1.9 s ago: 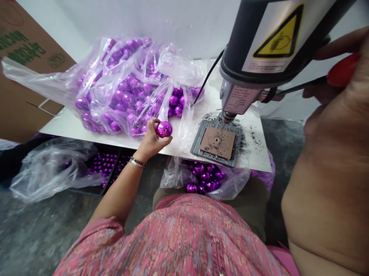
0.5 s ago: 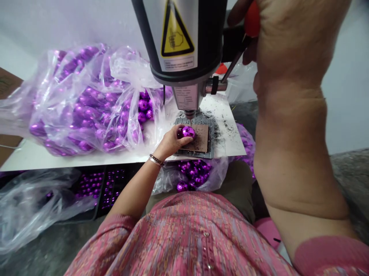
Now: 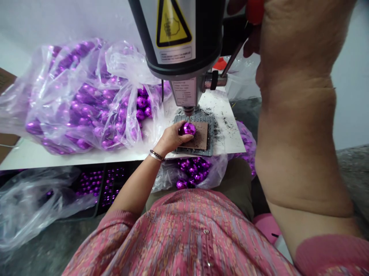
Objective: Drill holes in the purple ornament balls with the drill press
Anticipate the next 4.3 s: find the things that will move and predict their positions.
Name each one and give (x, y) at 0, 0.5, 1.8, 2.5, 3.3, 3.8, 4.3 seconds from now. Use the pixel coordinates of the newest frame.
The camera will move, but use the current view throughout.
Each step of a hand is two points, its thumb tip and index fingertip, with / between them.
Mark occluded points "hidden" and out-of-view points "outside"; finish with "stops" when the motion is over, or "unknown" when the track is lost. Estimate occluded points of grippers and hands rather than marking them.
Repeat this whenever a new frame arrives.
purple ornament ball: (189, 130) (193, 129) (194, 129) (195, 131) (181, 154) (180, 160) (176, 163)
drill press lever with red knob: hidden (244, 56) (228, 104) (225, 113) hidden hidden hidden
left hand: (192, 136)/(188, 122) (197, 137)/(192, 122) (197, 137)/(193, 122) (198, 137)/(193, 123) (187, 164)/(184, 142) (173, 158)/(178, 148) (183, 176)/(173, 152)

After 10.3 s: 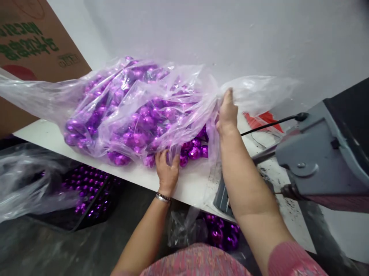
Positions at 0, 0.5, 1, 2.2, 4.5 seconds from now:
purple ornament ball: hidden hidden hidden (231, 192) (249, 182)
large clear plastic bag of purple balls: (141, 115) (144, 118) (144, 117) (151, 121) (151, 121)
left hand: (176, 154)/(168, 149) (171, 168)/(160, 157) (165, 167)/(164, 156) (239, 192)/(229, 190) (254, 192)/(247, 176)

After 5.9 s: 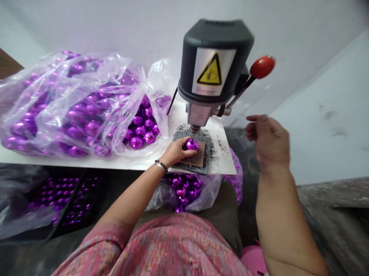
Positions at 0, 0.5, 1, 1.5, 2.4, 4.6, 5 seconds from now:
purple ornament ball: hidden hidden hidden hidden hidden (175, 148) (181, 144)
drill press lever with red knob: (250, 82) (249, 85) (256, 112) (239, 127) (237, 132) (246, 109) (241, 109)
left hand: (196, 152)/(193, 141) (195, 152)/(193, 140) (196, 152)/(194, 141) (196, 152)/(194, 143) (197, 152)/(194, 142) (175, 152)/(177, 139) (186, 144)/(183, 144)
right hand: (258, 113)/(240, 119) (258, 14)/(252, 76) (252, 104)/(254, 104) (237, 131)/(241, 127) (234, 138)/(237, 135) (265, 84)/(258, 109) (270, 87)/(246, 106)

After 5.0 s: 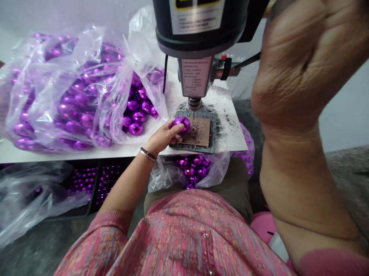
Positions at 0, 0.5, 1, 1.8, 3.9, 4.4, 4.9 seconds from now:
purple ornament ball: (182, 124) (189, 125) (194, 126) (194, 125) hidden hidden hidden
purple ornament ball: hidden hidden hidden hidden hidden (140, 127) (165, 132)
drill press lever with red knob: (255, 58) (256, 52) (258, 46) (265, 65) hidden hidden hidden

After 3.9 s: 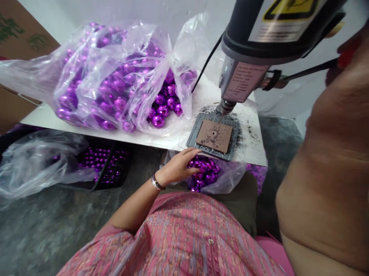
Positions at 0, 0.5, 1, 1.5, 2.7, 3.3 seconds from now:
purple ornament ball: hidden (160, 119) (187, 128) (206, 128) (215, 128) (215, 129)
drill press lever with red knob: hidden hidden hidden (321, 70) (307, 80) (295, 103)
left hand: (197, 168)/(202, 152) (162, 123)/(157, 114) (188, 127)/(189, 118) (208, 135)/(205, 123) (217, 137)/(217, 121) (215, 138)/(216, 120)

